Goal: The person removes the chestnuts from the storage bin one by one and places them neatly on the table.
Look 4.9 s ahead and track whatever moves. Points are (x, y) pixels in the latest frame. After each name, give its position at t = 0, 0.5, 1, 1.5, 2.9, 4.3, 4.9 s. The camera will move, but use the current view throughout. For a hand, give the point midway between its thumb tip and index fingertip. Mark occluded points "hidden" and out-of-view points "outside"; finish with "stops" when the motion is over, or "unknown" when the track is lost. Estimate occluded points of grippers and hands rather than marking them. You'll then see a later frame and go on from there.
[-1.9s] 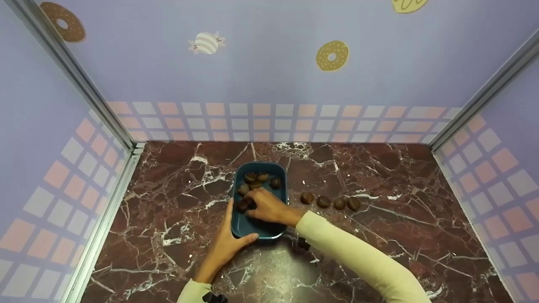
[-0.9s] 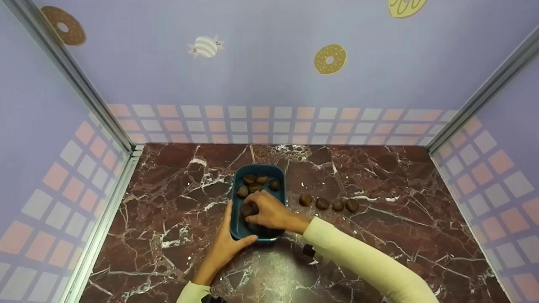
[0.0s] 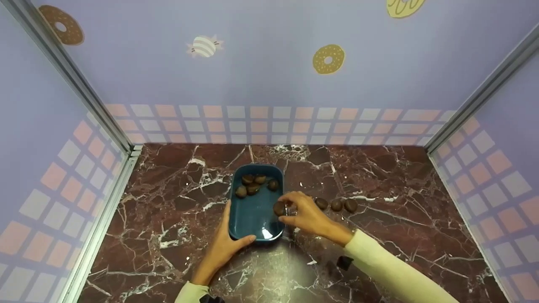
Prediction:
brown chestnut: (280, 208) (299, 215) (303, 219) (305, 218) hidden (304, 219) (304, 219)
right hand: (275, 206) (295, 212) (300, 216) (301, 217) (286, 197) (253, 187) (247, 187)

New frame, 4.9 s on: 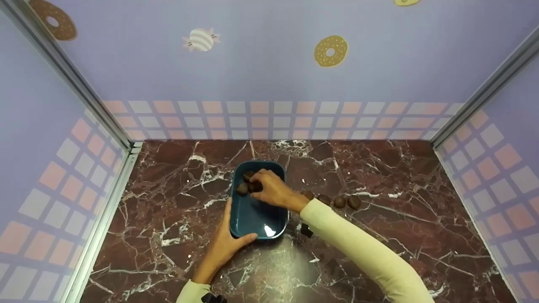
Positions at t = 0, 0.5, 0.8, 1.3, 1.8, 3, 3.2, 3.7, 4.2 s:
brown chestnut: (253, 187) (254, 195) (254, 202) (253, 207) (261, 204) (311, 206) (317, 208) (322, 215) (322, 217)
right hand: (248, 184) (248, 195) (252, 201) (252, 204) (257, 202) (306, 205) (311, 207) (319, 213) (320, 214)

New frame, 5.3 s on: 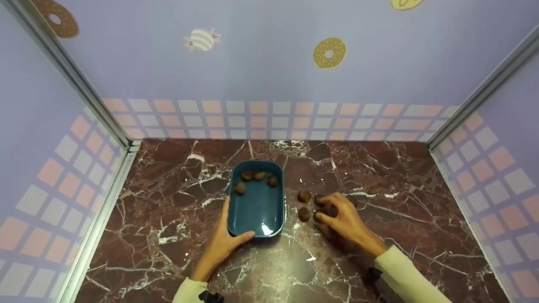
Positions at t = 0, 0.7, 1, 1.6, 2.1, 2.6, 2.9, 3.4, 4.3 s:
brown chestnut: (240, 188) (240, 188) (240, 188) (240, 188) (240, 188) (240, 188) (240, 189) (239, 190) (251, 199)
right hand: (315, 205) (290, 196) (280, 193) (261, 192) (248, 191) (239, 188) (237, 186) (236, 186) (246, 197)

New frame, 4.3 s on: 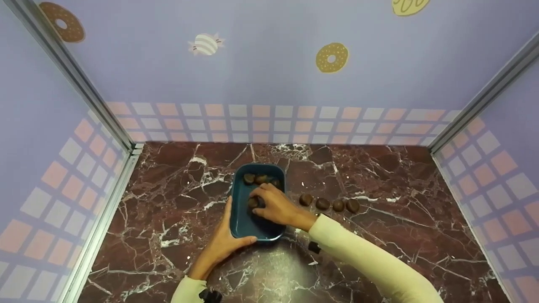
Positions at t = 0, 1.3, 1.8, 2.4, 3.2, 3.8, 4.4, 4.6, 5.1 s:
brown chestnut: (253, 203) (286, 212) (307, 209) (331, 212) (341, 221) (341, 221) (341, 223) stops
right hand: (248, 200) (281, 209) (301, 206) (325, 210) (337, 217) (337, 217) (322, 203) (309, 199) (287, 189)

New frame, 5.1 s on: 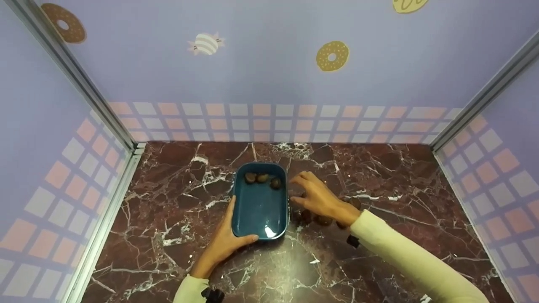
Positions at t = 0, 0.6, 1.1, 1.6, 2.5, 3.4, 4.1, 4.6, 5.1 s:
brown chestnut: (275, 183) (275, 183) (275, 184) (274, 188) (271, 203) (272, 199) (304, 200) (334, 204) (350, 210)
right hand: (288, 187) (272, 183) (265, 183) (266, 185) (265, 203) (267, 198) (298, 198) (329, 201) (344, 206)

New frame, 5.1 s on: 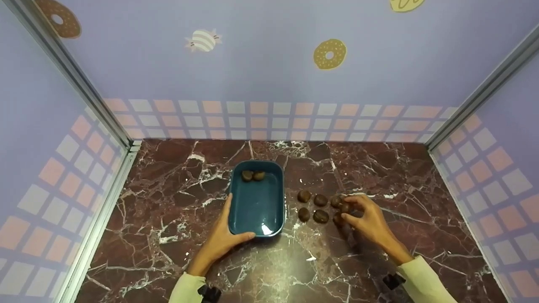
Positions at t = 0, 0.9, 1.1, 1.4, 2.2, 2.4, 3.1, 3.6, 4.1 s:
brown chestnut: (346, 208) (354, 218) (353, 218) (353, 218) hidden hidden hidden hidden (352, 218)
right hand: (340, 204) (349, 214) (349, 213) (349, 212) (318, 189) (305, 184) (272, 179) (257, 181) (250, 178)

